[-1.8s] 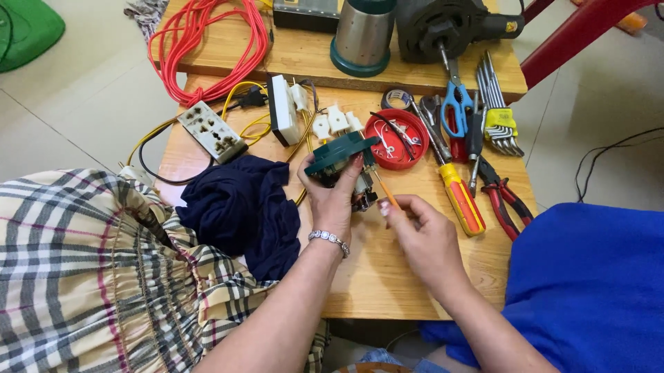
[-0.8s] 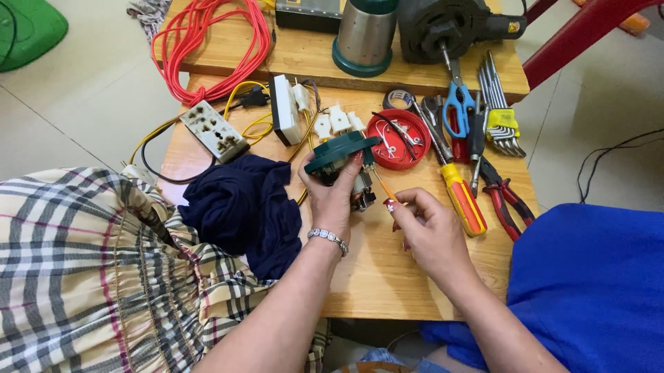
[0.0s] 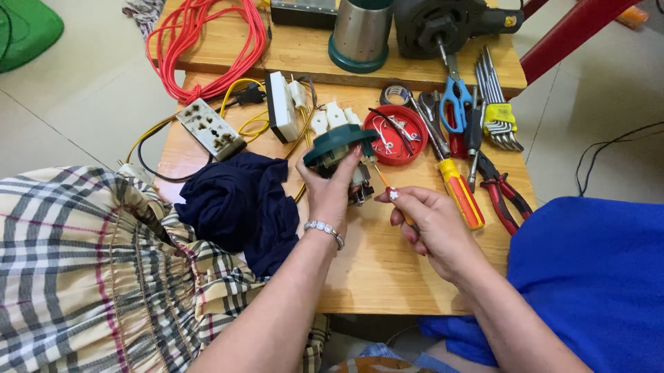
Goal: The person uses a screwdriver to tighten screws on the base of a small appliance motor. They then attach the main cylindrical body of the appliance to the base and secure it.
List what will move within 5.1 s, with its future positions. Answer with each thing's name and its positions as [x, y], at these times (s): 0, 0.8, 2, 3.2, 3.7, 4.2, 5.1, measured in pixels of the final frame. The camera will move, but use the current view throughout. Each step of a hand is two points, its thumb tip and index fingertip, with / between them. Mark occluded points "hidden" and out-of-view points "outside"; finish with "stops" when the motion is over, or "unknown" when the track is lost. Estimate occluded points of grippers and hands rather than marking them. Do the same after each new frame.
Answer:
small motor on round green base: [343, 159] [383, 182] [392, 167] [385, 172] [383, 174] [394, 170] [375, 185]
thin orange screwdriver: [389, 190] [434, 173] [438, 156] [438, 158] [436, 160] [434, 180] [424, 193]
left hand: [360, 147]/[315, 149] [385, 149]/[362, 167] [365, 117]/[361, 137] [354, 132]/[366, 151] [354, 136]/[361, 154] [361, 157]/[354, 150] [362, 166]/[361, 172]
right hand: [394, 192]/[384, 195] [406, 185]/[417, 152] [423, 165]/[426, 144] [423, 163]/[423, 167] [422, 162]/[420, 170] [432, 161]/[427, 171] [423, 165]/[404, 189]

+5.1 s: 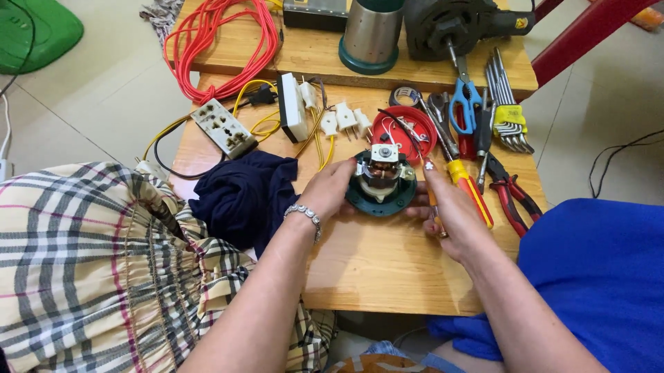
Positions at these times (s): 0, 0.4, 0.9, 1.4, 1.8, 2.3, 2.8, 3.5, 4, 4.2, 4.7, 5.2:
small motor on round green base: [382, 182] [384, 183] [384, 186] [400, 154] [402, 159] [378, 184] [377, 187] [382, 181] stops
thin orange screwdriver: [431, 191] [423, 173] [423, 178] [452, 153] [455, 155] [420, 172] [414, 179] [470, 157] [470, 139] [471, 139] [440, 178] [429, 179]
left hand: [369, 163]/[368, 169] [369, 160]/[358, 159] [372, 167]/[360, 166] [382, 165]/[367, 118] [387, 169]/[374, 121] [369, 164]/[361, 175] [366, 165]/[359, 171] [407, 201]/[374, 132] [399, 192]/[378, 144] [414, 205]/[407, 188] [404, 200]/[376, 140] [396, 188]/[379, 146]
right hand: [430, 162]/[410, 186] [411, 171]/[413, 182] [409, 178]/[412, 184] [429, 166]/[432, 135] [432, 174]/[438, 138] [412, 177]/[408, 183] [407, 183]/[405, 188] [480, 154]/[458, 138] [459, 132]/[453, 140] [463, 136]/[467, 125] [421, 189]/[417, 174] [406, 190]/[420, 193]

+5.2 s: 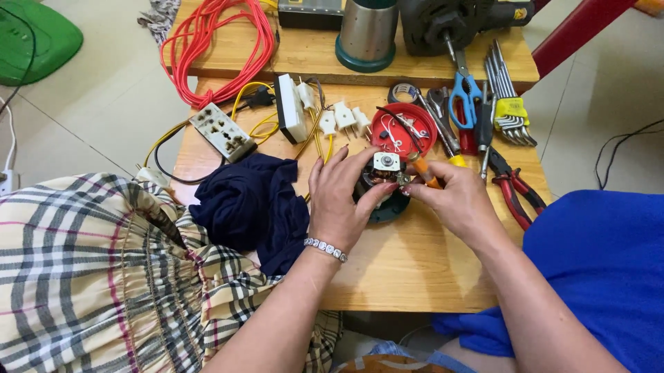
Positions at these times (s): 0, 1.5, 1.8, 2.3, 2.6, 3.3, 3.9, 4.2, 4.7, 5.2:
thin orange screwdriver: [431, 179] [429, 177] [441, 183] [432, 184] [425, 191] [431, 203] [429, 205] [428, 200] [428, 205] [429, 210]
left hand: [396, 189]/[378, 147] [393, 192]/[371, 145] [388, 199]/[350, 132] [340, 163]/[344, 171] [348, 173]/[345, 172] [340, 167]/[335, 175] [362, 171]/[348, 180] [357, 158]/[347, 170] [332, 155]/[346, 189] [345, 156]/[348, 182]
right hand: [407, 191]/[422, 194] [409, 188]/[423, 189] [413, 195]/[416, 169] [417, 186]/[418, 185] [412, 183]/[412, 193] [412, 181]/[415, 193] [404, 173]/[407, 188] [410, 166]/[413, 176] [407, 174]/[407, 185] [411, 170]/[410, 183]

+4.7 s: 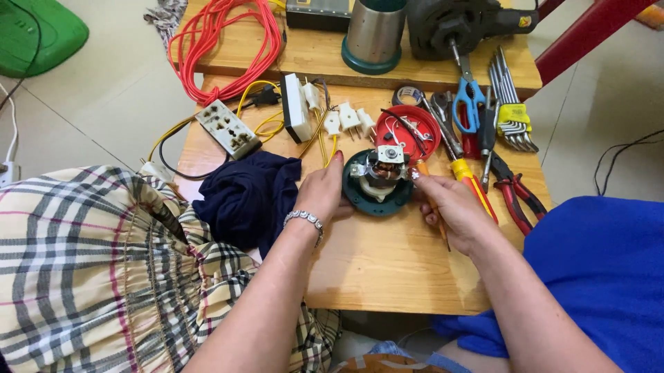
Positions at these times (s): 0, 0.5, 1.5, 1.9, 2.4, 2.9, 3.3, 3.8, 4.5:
thin orange screwdriver: [435, 203] [436, 209] [435, 203] [424, 213] stops
left hand: [337, 154]/[350, 188] [350, 155]/[352, 181] [347, 181]/[346, 163] [339, 171]/[344, 162] [345, 180]/[349, 176] [343, 178]/[344, 175] [355, 185]/[359, 162] [358, 181]/[357, 160] [359, 184]/[359, 156]
right hand: [411, 174]/[411, 186] [415, 171]/[413, 184] [433, 187]/[445, 167] [430, 182]/[434, 170] [422, 184]/[422, 174] [407, 190]/[407, 166] [413, 186]/[411, 157] [408, 191]/[407, 166] [407, 188]/[407, 164]

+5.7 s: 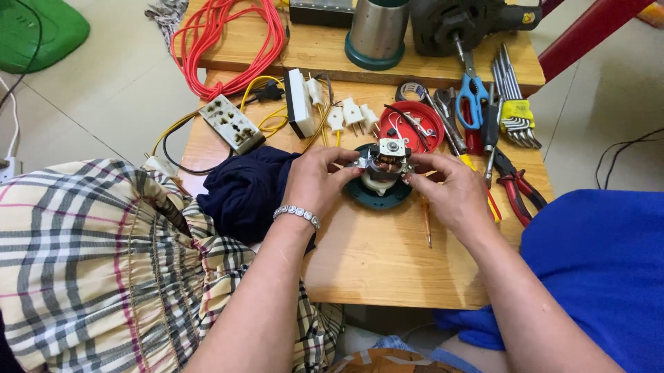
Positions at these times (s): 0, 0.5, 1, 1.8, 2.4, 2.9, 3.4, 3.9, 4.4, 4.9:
small motor on round green base: [382, 173] [380, 174] [385, 166] [387, 163] [353, 250] stops
steel cylindrical appliance body with green ends: [379, 30] [379, 30] [379, 30] [379, 30] [379, 30] [379, 30] [379, 30] [359, 54] [366, 74] [381, 116]
left hand: [358, 174]/[357, 155] [355, 170]/[357, 154] [358, 160]/[348, 154] [354, 155]/[339, 154] [335, 141]/[334, 137] [341, 136]/[341, 126] [345, 111]/[324, 93] [343, 103]/[313, 45] [342, 134]/[319, 66] [350, 185]/[334, 106]
right hand: [408, 181]/[411, 158] [411, 174]/[409, 156] [413, 164]/[411, 160] [412, 159]/[408, 159] [443, 129]/[432, 134] [418, 115]/[418, 113] [369, 106]/[394, 86] [361, 96]/[386, 41] [356, 110]/[399, 69] [369, 142]/[416, 111]

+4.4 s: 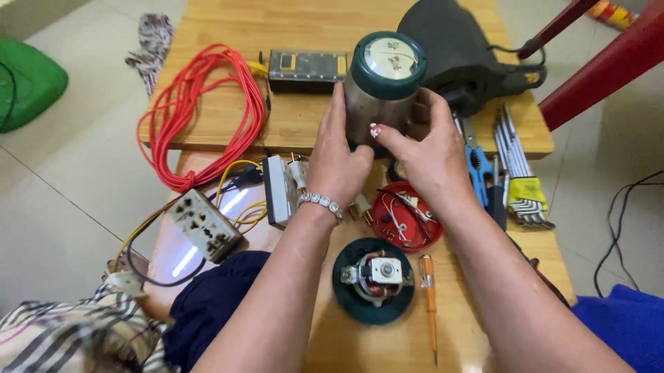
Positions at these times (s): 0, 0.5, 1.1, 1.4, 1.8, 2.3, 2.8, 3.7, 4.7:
small motor on round green base: [375, 280] [375, 280] [375, 280] [375, 280] [375, 280] [391, 287] [383, 274] [370, 266] [374, 297]
steel cylindrical appliance body with green ends: [382, 93] [396, 135] [404, 161] [421, 155] [424, 155] [396, 176] [402, 182] [421, 171] [410, 176]
left hand: [359, 152]/[338, 85] [369, 203]/[355, 125] [373, 231]/[363, 151] [372, 229]/[381, 154] [328, 212]/[323, 174] [343, 217]/[338, 179] [343, 206]/[333, 184] [353, 214]/[355, 195] [353, 217]/[373, 215]
right hand: [375, 130]/[417, 91] [390, 163]/[434, 132] [400, 195]/[447, 157] [403, 177]/[470, 134] [408, 176]/[472, 143] [385, 208]/[436, 151] [391, 217]/[442, 166] [417, 200]/[454, 163] [398, 208]/[448, 157]

